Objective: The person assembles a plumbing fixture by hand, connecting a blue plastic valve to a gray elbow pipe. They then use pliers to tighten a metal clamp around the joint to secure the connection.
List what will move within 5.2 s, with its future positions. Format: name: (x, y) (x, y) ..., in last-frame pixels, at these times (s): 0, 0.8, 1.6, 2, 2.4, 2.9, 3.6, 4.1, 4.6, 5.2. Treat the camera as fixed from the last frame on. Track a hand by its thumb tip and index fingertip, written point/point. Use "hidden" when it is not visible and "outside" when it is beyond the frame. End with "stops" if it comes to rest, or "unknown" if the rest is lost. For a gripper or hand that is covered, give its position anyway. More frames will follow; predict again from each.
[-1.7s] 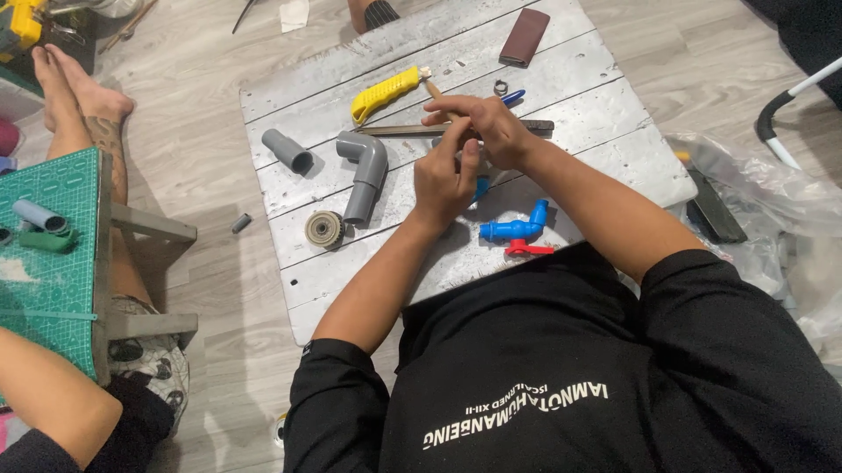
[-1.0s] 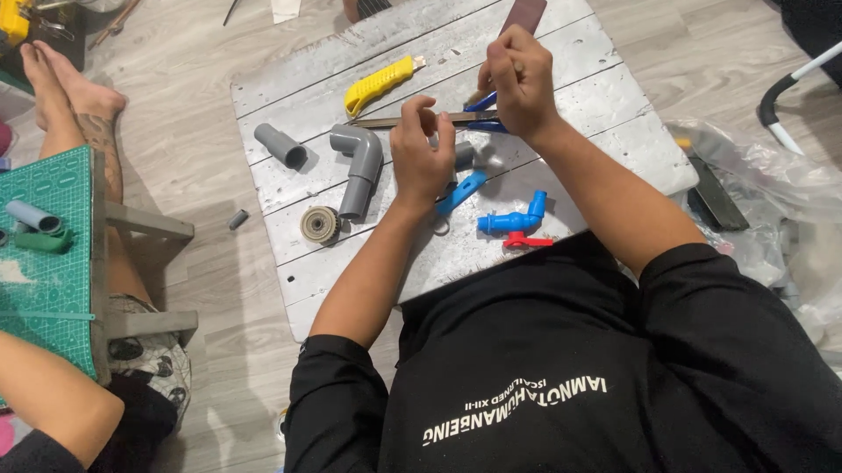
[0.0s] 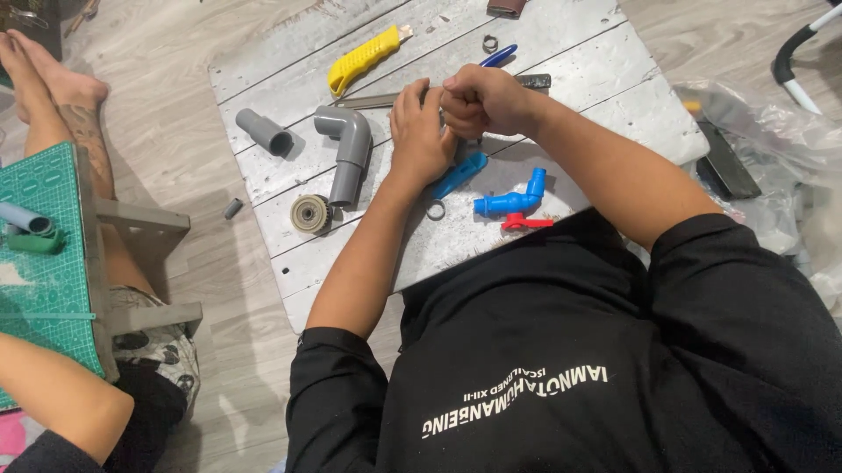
wooden-handled hand tool: (487, 101) (501, 76) (487, 72) (492, 85) (515, 84) (516, 95) (518, 100) (517, 103) stops
right hand: (450, 85)/(483, 106) outside/(498, 53) (465, 26)/(464, 45) (472, 14)/(470, 62) (486, 8)/(497, 55) (471, 29)/(486, 70) (473, 26)/(491, 67) (474, 26)/(494, 65) (457, 42)/(480, 77) (469, 31)/(493, 68)

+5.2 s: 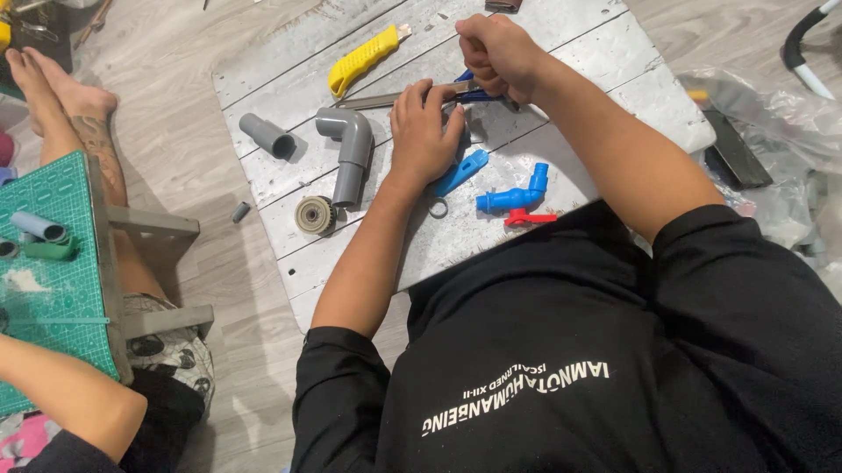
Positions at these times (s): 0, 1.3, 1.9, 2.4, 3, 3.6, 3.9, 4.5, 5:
wooden-handled hand tool: (510, 100) (502, 91) (497, 98) (495, 91) (491, 72) (479, 73) stops
left hand: (459, 114)/(452, 93) (459, 113)/(452, 94) (460, 113)/(453, 94) (460, 114)/(453, 93) (469, 118)/(457, 90) (476, 118)/(463, 105) stops
right hand: (463, 26)/(488, 62) (479, 12)/(503, 54) (466, 25)/(493, 63) (475, 9)/(494, 58) outside/(500, 32) stops

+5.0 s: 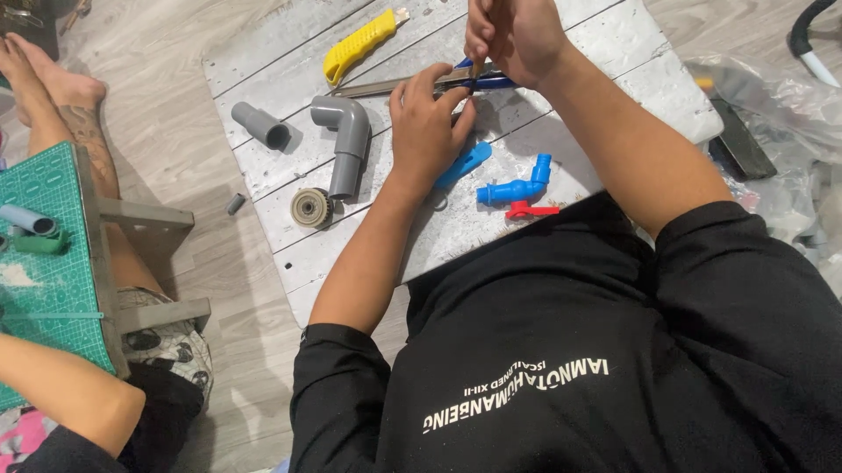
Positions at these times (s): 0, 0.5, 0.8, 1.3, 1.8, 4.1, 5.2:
wooden-handled hand tool: (479, 60) (478, 60) (476, 59) (473, 57) (475, 50) (418, 40) (411, 37)
blue-handled pliers: (482, 78) (482, 78) (482, 78) (482, 78) (482, 78) hidden (468, 37)
left hand: (470, 103)/(465, 92) (474, 104)/(467, 97) (474, 104)/(464, 99) (471, 104)/(467, 97) (471, 106)/(468, 97) (428, 73)/(436, 70) (425, 71)/(433, 66)
right hand: outside/(495, 15) outside/(490, 14) outside/(489, 14) outside/(479, 19) outside/(475, 21) outside/(507, 22) (466, 63)/(478, 29)

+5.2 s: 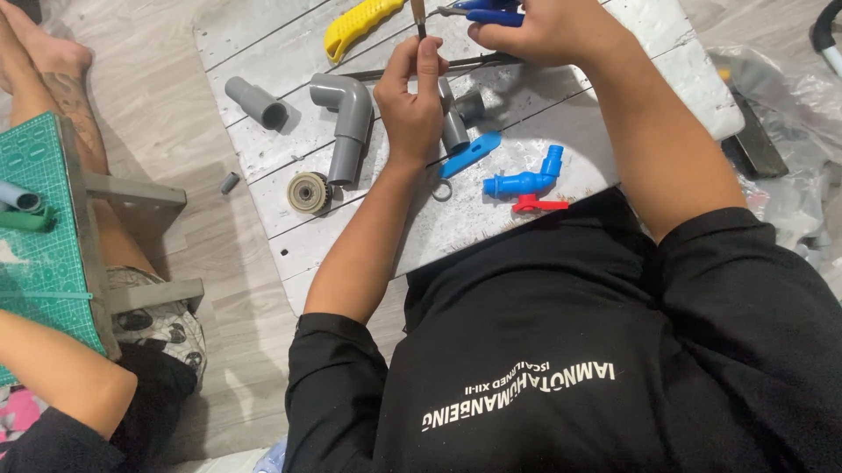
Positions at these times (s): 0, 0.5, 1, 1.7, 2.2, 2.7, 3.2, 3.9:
wooden-handled hand tool: (418, 11) (417, 11) (422, 14) (434, 16) (435, 14) (432, 8) outside outside
blue-handled pliers: (482, 12) (477, 21) (471, 23) (471, 28) (474, 29) (477, 31) (477, 31) (486, 17)
right hand: (476, 41)/(490, 2) (468, 49)/(481, 18) (469, 55)/(479, 13) (468, 60)/(471, 10) (464, 58)/(476, 21) (469, 53)/(483, 24) (468, 51)/(479, 26) (477, 39)/(486, 15)

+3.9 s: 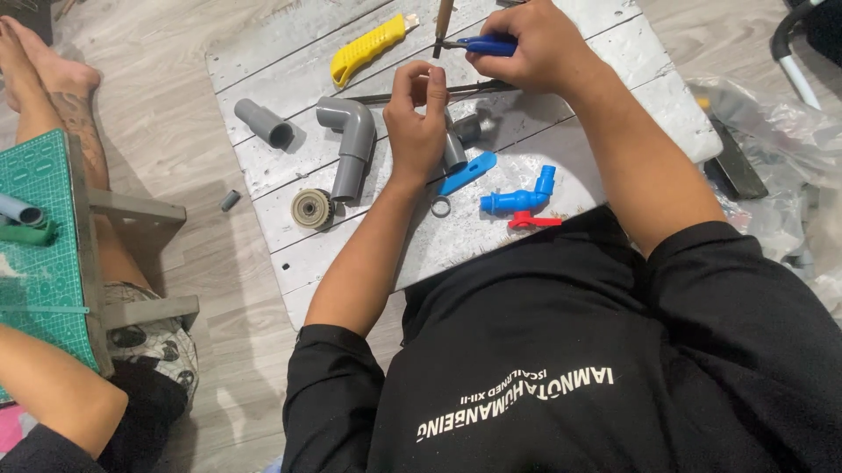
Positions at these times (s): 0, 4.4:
wooden-handled hand tool: (443, 20) (479, 114)
left hand: (441, 77)/(437, 72) (465, 91)/(450, 56)
right hand: (474, 65)/(483, 43) (470, 38)/(469, 42)

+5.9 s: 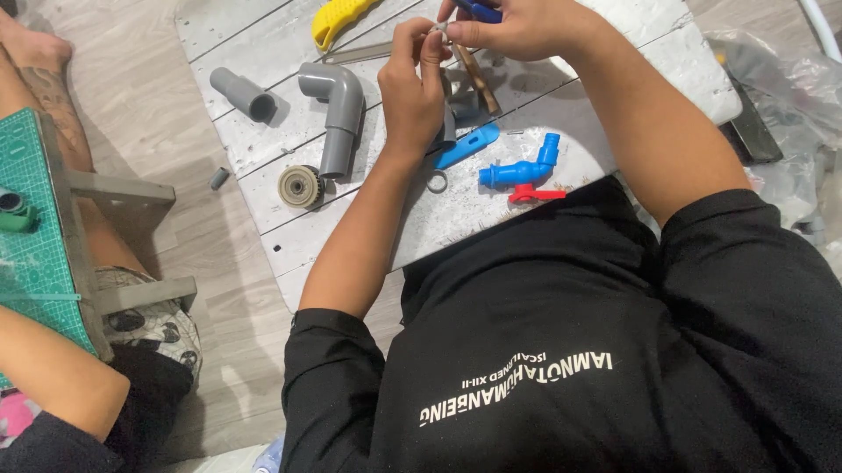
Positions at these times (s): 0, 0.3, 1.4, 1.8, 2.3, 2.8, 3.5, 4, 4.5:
blue-handled pliers: (476, 11) (476, 14) (462, 33) (461, 35) (458, 35) (460, 34) stops
small metal hose clamp: (439, 32) (430, 33) (427, 40) stops
left hand: (442, 40)/(437, 28) (432, 38)/(421, 16) (430, 51)/(423, 34) (431, 44)/(424, 37) (426, 42)/(420, 36) (430, 45)/(425, 33) (433, 52)/(426, 36) (431, 47)/(424, 25) (430, 53)/(426, 24)
right hand: (449, 40)/(446, 19) (454, 57)/(460, 25) (462, 54)/(452, 20) (453, 51)/(456, 24) (453, 56)/(448, 17) (459, 58)/(450, 14) (454, 60)/(453, 26) (448, 64)/(459, 38) (450, 57)/(455, 32)

